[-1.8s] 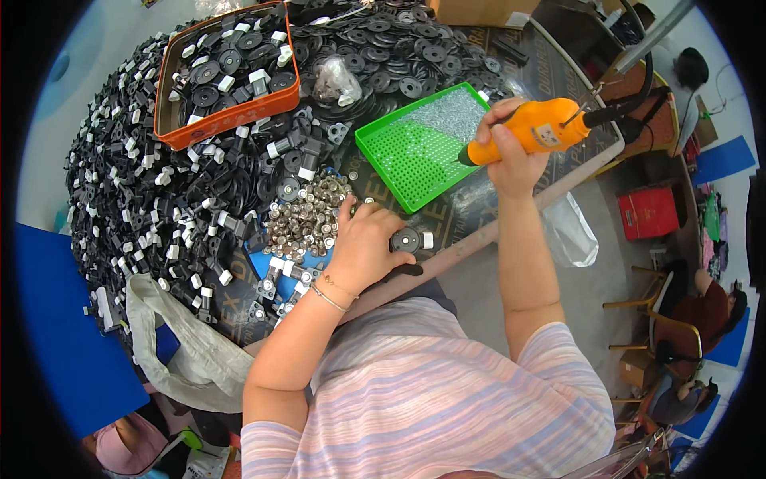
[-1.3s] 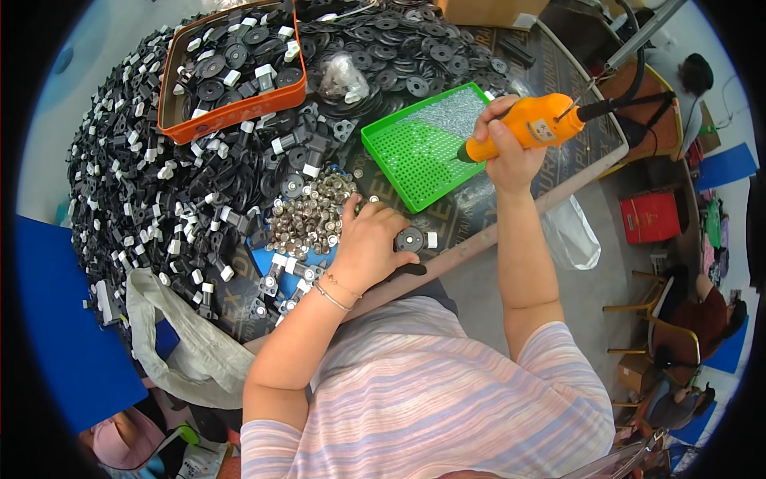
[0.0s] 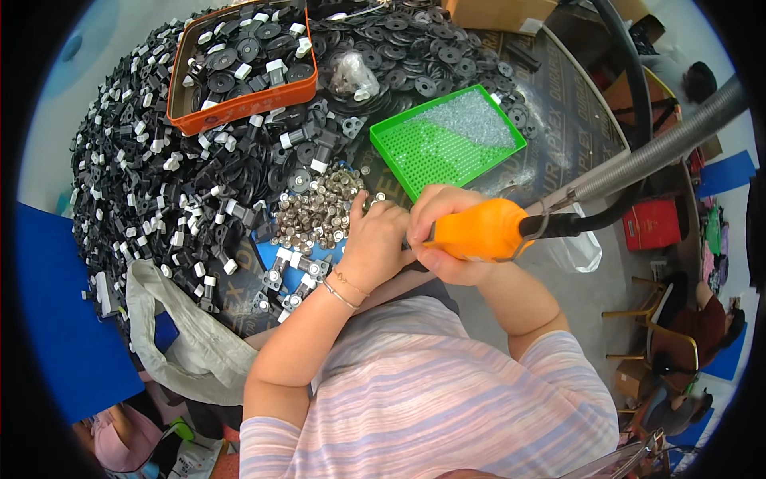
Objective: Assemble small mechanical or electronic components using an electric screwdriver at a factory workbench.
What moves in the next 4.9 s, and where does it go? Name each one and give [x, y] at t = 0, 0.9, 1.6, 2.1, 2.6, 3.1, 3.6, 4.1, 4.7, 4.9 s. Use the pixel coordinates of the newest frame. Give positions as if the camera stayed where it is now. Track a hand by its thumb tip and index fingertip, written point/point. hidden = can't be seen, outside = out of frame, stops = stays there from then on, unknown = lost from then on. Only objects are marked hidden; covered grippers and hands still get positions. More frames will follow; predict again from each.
orange electric screwdriver: [479, 231] [527, 123] [518, 120] [445, 192] [443, 196] [470, 201] [496, 205] [492, 213] [485, 215] [482, 218]
black plastic disc cover: [299, 180] [299, 180] [299, 180] [299, 180] [299, 180] [303, 185] [306, 190] [300, 208] [319, 211] [319, 211]
left hand: [419, 245]/[410, 229] [410, 269]/[404, 229] [348, 271]/[328, 231] [317, 292]/[296, 260] [254, 251]/[242, 235] [313, 188]/[309, 174] [314, 203]/[305, 177] [319, 199]/[311, 194] [312, 222]/[322, 193] [316, 226]/[322, 196]
right hand: [415, 255]/[418, 236] [489, 120]/[500, 105] [483, 115]/[495, 103] [417, 216]/[408, 181] [414, 213]/[413, 178] [436, 219]/[437, 184] [463, 222]/[464, 188] [459, 229]/[457, 195] [450, 234]/[451, 198] [449, 239]/[447, 201]

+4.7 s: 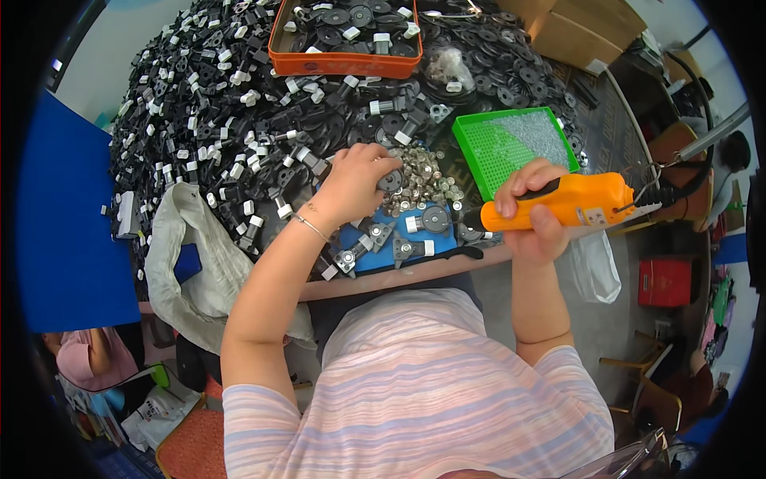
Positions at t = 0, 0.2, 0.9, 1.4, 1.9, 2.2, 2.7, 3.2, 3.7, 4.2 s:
orange electric screwdriver: [560, 202] [559, 204] [514, 192] [455, 191] [439, 195] [430, 192] [534, 145] [571, 131] [567, 126] [580, 146]
black plastic disc cover: [389, 181] [388, 181] [380, 229] [380, 231] [381, 232] [381, 231] [378, 230] [382, 229] stops
left hand: [378, 191]/[394, 166] [380, 195]/[394, 168] [378, 248]/[383, 216] [378, 248]/[381, 219] [378, 249]/[382, 221] [380, 247]/[385, 220] [378, 247]/[380, 220] [387, 246]/[379, 218] [391, 246]/[382, 216] [390, 248]/[386, 215]
right hand: [530, 213]/[536, 184] [531, 216]/[533, 185] [476, 209]/[478, 179] [397, 218]/[404, 190] [380, 222]/[384, 200] [373, 222]/[377, 207] [502, 162]/[497, 129] [546, 116]/[555, 108] [540, 110]/[552, 106] [568, 135]/[572, 117]

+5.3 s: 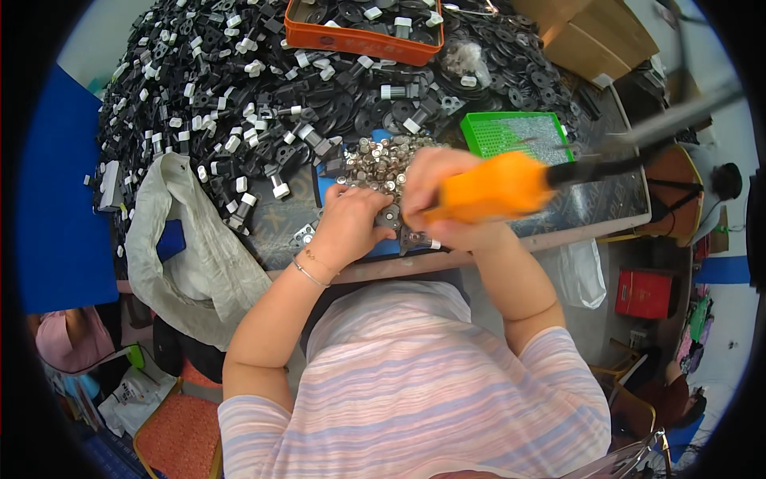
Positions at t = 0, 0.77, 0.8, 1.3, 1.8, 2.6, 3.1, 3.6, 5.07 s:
orange electric screwdriver: [485, 192] [578, 128] [575, 128] [565, 124] [585, 135] [448, 175] [569, 141] [598, 166] [593, 186]
left hand: [389, 234]/[388, 205] [384, 239]/[380, 207] [384, 239]/[379, 207] [384, 239]/[380, 207] [387, 238]/[383, 205] [390, 233]/[388, 205] [392, 236]/[386, 204] [389, 148]/[386, 134] [393, 209]/[395, 204]
right hand: [419, 239]/[415, 206] [556, 113]/[567, 107] [551, 112]/[562, 107] [536, 109]/[550, 103] [565, 119]/[575, 111] [380, 206]/[388, 185] [549, 148]/[542, 118] [591, 160]/[593, 143] [581, 182]/[585, 161]

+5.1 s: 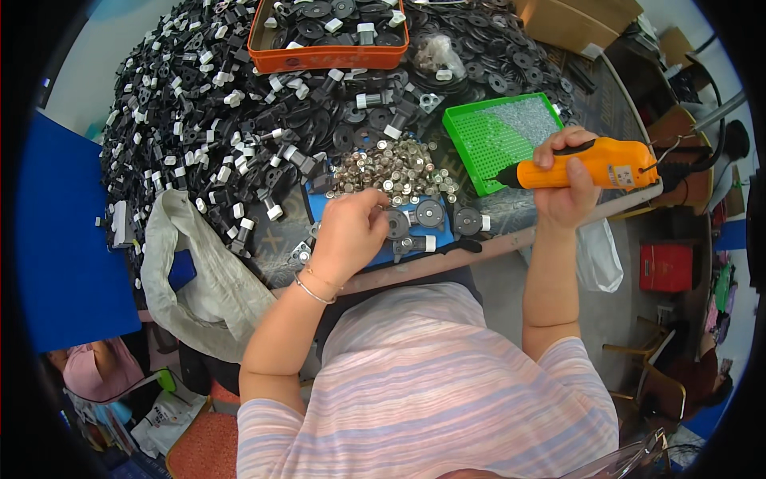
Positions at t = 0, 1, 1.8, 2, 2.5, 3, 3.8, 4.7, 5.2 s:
orange electric screwdriver: [584, 166] [589, 165] [592, 134] [565, 112] [560, 104] [584, 134] [485, 202] [581, 149] [550, 107]
black plastic disc cover: [377, 213] [404, 246] [414, 238] stops
left hand: [382, 216]/[384, 211] [407, 265]/[402, 233] [419, 259]/[411, 225] stops
right hand: [570, 164]/[572, 140] [579, 164]/[578, 138] [571, 119]/[580, 106] [540, 97]/[548, 90] [533, 91]/[541, 85] [567, 126]/[564, 110] [423, 234]/[424, 209] [564, 157]/[556, 124] [522, 98]/[529, 85]

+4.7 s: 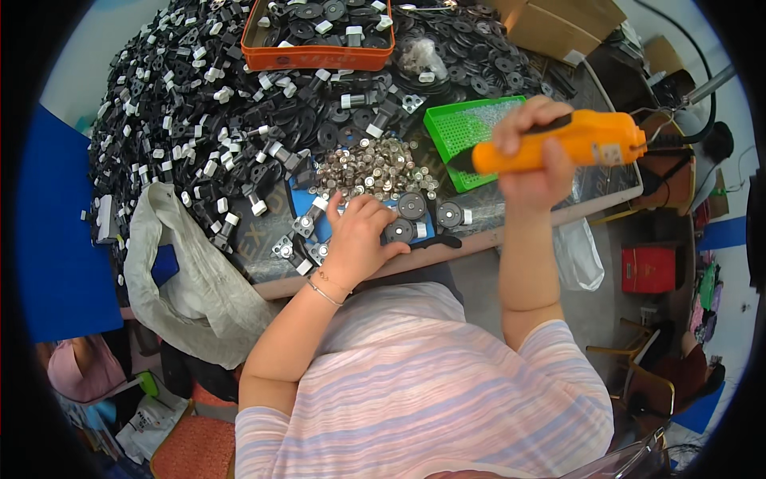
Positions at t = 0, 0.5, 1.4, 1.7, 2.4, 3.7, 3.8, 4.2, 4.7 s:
orange electric screwdriver: [557, 143] [529, 109] [539, 164] [480, 199] [547, 144] [559, 135] [551, 166] [496, 201] [489, 203]
right hand: [541, 150]/[532, 120] [502, 99]/[509, 88] [522, 175]/[507, 151] [428, 231]/[429, 201] [513, 159]/[506, 130] [532, 127]/[535, 112] [523, 173]/[517, 151] [439, 228]/[442, 203] [438, 242]/[436, 212]

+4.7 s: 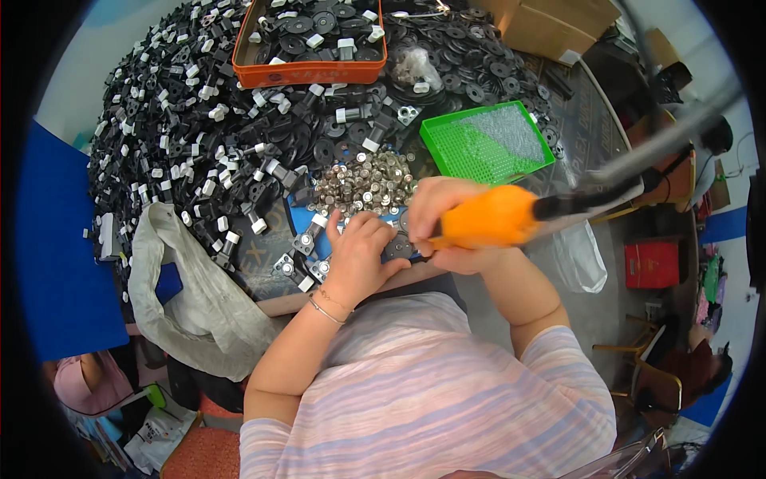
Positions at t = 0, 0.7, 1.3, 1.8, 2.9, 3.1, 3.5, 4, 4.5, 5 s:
orange electric screwdriver: [483, 219] [574, 167] [571, 172] [569, 176] [535, 103] [532, 102] [530, 101] [536, 144] [426, 183] [378, 197]
black plastic disc cover: hidden hidden hidden hidden [297, 231] [293, 234] [289, 246] [295, 255] [272, 270] [293, 266]
left hand: [403, 264]/[393, 236] [332, 206]/[313, 187] [329, 160]/[331, 152] [336, 182]/[337, 166] [306, 249]/[294, 214] [302, 253]/[291, 216] [299, 265]/[286, 226] [310, 270]/[288, 248] [282, 282]/[265, 254] [313, 274]/[279, 262]
right hand: [434, 260]/[431, 231] [580, 171]/[569, 144] unknown

